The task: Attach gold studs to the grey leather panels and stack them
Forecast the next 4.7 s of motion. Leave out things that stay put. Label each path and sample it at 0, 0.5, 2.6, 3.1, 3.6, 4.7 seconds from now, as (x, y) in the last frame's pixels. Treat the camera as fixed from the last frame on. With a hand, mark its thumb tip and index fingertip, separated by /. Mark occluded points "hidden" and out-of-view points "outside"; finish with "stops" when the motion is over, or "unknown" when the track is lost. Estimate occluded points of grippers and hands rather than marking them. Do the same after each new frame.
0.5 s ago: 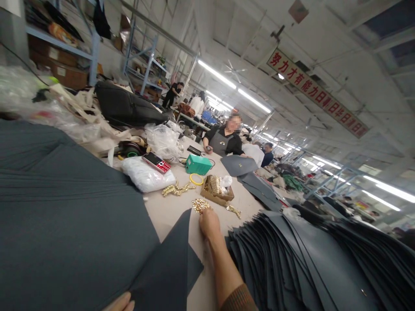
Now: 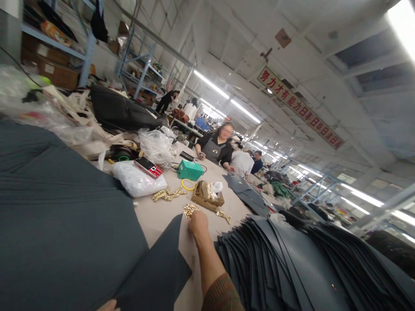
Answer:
grey leather panel: hidden hidden (184, 302) (304, 228) (292, 255) (292, 255)

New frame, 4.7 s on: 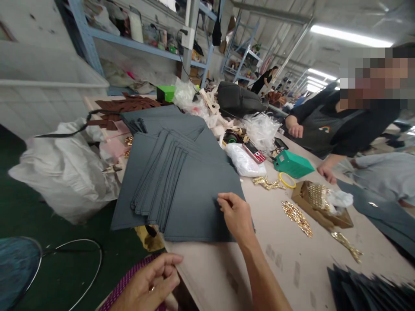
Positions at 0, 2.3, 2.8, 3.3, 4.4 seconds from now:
grey leather panel: (204, 197) hidden hidden hidden (258, 270)

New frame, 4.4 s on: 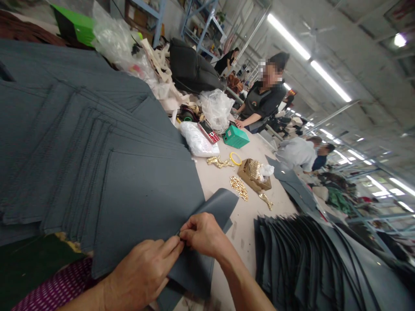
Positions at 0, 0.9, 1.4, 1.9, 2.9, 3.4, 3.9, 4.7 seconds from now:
grey leather panel: (201, 242) (218, 248) outside (312, 264) stops
handful of gold studs: hidden hidden hidden (177, 279) (152, 269) (151, 266) (147, 261) (125, 279)
right hand: (185, 235)/(180, 238) (223, 211)/(223, 196) outside (316, 305)/(312, 284) (159, 267)/(140, 273) (158, 264)/(140, 269) (156, 259)/(138, 257) (168, 218)/(162, 219)

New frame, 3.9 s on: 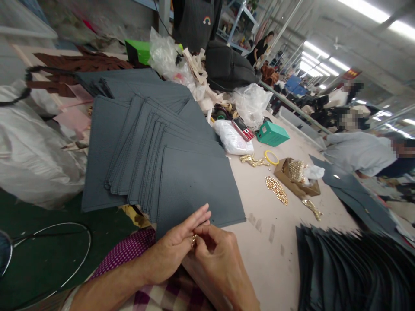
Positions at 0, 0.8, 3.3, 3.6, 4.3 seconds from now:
grey leather panel: (198, 186) (198, 186) hidden (231, 226) (232, 221)
handful of gold studs: (194, 239) (181, 248) hidden hidden hidden
left hand: (197, 235)/(207, 207) (188, 243)/(192, 220) unknown
right hand: (201, 240)/(188, 234) (209, 206)/(204, 207) (284, 198)/(279, 197) (283, 197)/(278, 196) (219, 219)/(213, 225)

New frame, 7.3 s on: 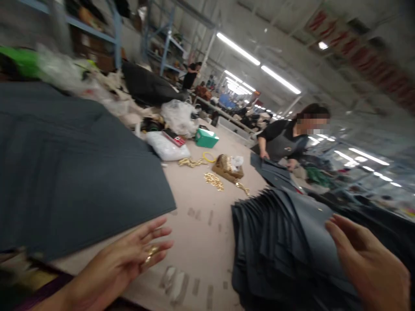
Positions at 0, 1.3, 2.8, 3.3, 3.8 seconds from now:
grey leather panel: (107, 199) (107, 199) (131, 237) (155, 236) (174, 236)
left hand: (151, 248)/(165, 225) (65, 296)/(96, 265) unknown
right hand: (319, 222)/(324, 216) (117, 208)/(110, 208) (110, 244)/(123, 241) (198, 200)/(195, 200) (211, 190)/(214, 191)

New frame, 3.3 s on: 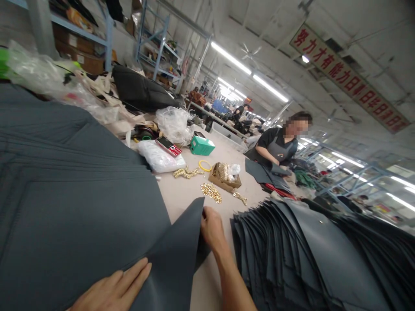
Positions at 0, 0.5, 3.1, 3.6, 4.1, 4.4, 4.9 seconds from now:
grey leather panel: (153, 265) (174, 261) hidden outside (309, 266) stops
handful of gold studs: hidden hidden hidden hidden outside (120, 309) (109, 296)
right hand: (200, 215)/(197, 215) (213, 202)/(216, 202) unknown

